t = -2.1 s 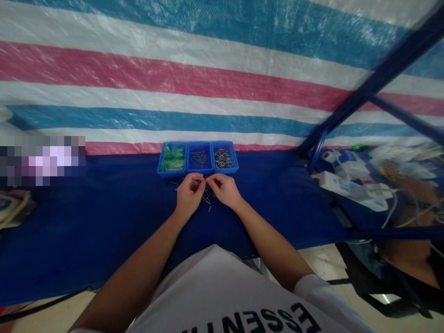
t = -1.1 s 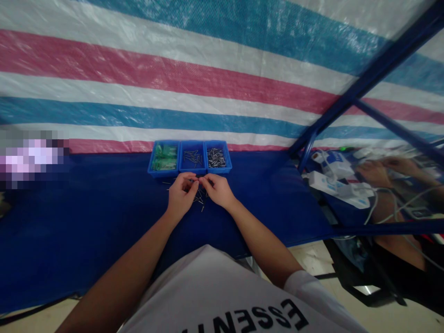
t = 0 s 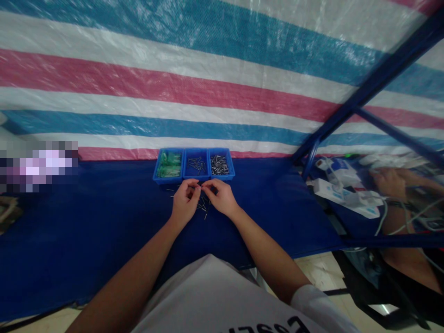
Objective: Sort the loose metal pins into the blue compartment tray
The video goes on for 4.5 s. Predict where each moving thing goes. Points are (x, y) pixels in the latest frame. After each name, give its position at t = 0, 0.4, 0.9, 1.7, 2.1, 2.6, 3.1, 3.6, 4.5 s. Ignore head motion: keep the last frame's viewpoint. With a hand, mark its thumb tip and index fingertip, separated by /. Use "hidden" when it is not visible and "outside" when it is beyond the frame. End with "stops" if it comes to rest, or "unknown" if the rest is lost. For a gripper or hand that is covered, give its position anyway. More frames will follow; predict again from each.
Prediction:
thin metal pin: (201, 185) (200, 185) (201, 186) (201, 185) (200, 186) (202, 185) (202, 186) (202, 185) (201, 174)
left hand: (199, 188)/(197, 182) (200, 188)/(198, 182) (200, 187)/(199, 186) (199, 187)/(199, 187) (199, 187)/(199, 190) (200, 187)/(200, 188) (201, 190)/(201, 189) (201, 188)/(202, 188) (190, 183)/(198, 192)
right hand: (203, 187)/(201, 187) (203, 187)/(201, 186) (203, 186)/(201, 186) (203, 187)/(200, 186) (203, 187)/(201, 186) (204, 186)/(201, 186) (202, 187)/(202, 190) (202, 186)/(204, 187) (204, 180)/(203, 175)

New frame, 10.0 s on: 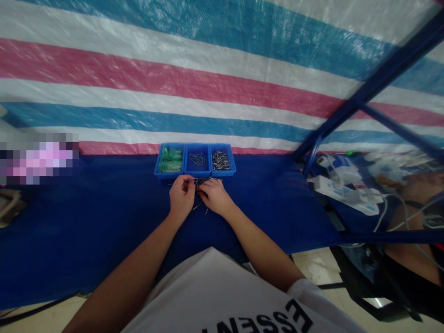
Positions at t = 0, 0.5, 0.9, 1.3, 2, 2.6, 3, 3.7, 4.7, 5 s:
right hand: (200, 193)/(196, 192) (202, 185)/(198, 187) (203, 184)/(199, 184) stops

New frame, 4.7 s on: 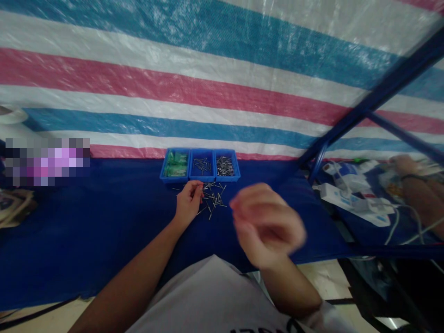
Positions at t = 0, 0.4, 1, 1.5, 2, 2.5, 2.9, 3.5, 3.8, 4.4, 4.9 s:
left hand: (202, 186)/(202, 185) (202, 186)/(203, 184) (204, 186)/(204, 186) (203, 186)/(202, 191) (202, 186)/(202, 196) (201, 186)/(201, 197) (204, 187)/(204, 187) (201, 186)/(201, 196) (204, 186)/(204, 189) (204, 187)/(200, 182) (203, 187)/(200, 183)
right hand: (224, 209)/(219, 196) (210, 187)/(204, 185) (211, 185)/(208, 192) (210, 185)/(210, 195) stops

